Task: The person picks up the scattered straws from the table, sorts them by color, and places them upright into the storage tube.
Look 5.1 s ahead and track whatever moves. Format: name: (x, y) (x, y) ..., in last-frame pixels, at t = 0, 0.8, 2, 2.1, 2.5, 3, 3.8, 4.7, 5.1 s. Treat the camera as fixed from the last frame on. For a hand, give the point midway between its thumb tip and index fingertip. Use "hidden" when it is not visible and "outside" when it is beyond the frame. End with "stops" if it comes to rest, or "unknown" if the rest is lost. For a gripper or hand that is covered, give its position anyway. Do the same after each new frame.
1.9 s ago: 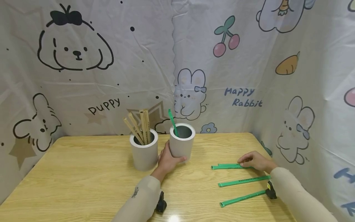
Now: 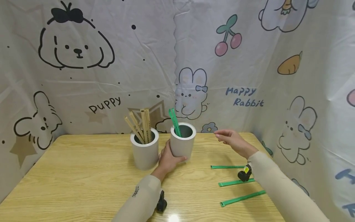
green wrapped straw: (237, 167) (238, 167) (216, 102) (210, 103) (199, 112) (178, 123) stops
right hand: (213, 134) (234, 164) (211, 107) (206, 107) (195, 117) (201, 131) (233, 162) (238, 178) (237, 176)

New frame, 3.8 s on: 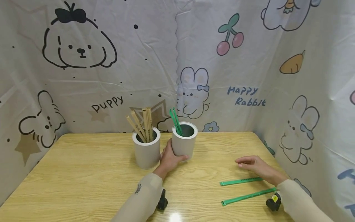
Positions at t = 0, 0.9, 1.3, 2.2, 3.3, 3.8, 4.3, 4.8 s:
green wrapped straw: (247, 180) (246, 181) (245, 179) (226, 109) (184, 121) stops
green wrapped straw: (250, 195) (250, 195) (250, 195) (250, 195) (250, 195) (251, 198) (239, 149) (207, 101)
right hand: (234, 161) (240, 177) (239, 176) (222, 111) (234, 163) (243, 192) (233, 149) (206, 101)

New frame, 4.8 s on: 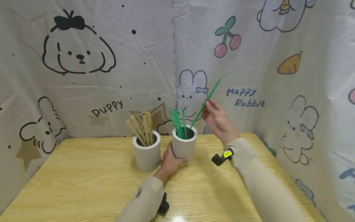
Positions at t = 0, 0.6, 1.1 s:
green wrapped straw: (206, 102) (186, 122) (186, 122)
right hand: (205, 103) (197, 122) (199, 128)

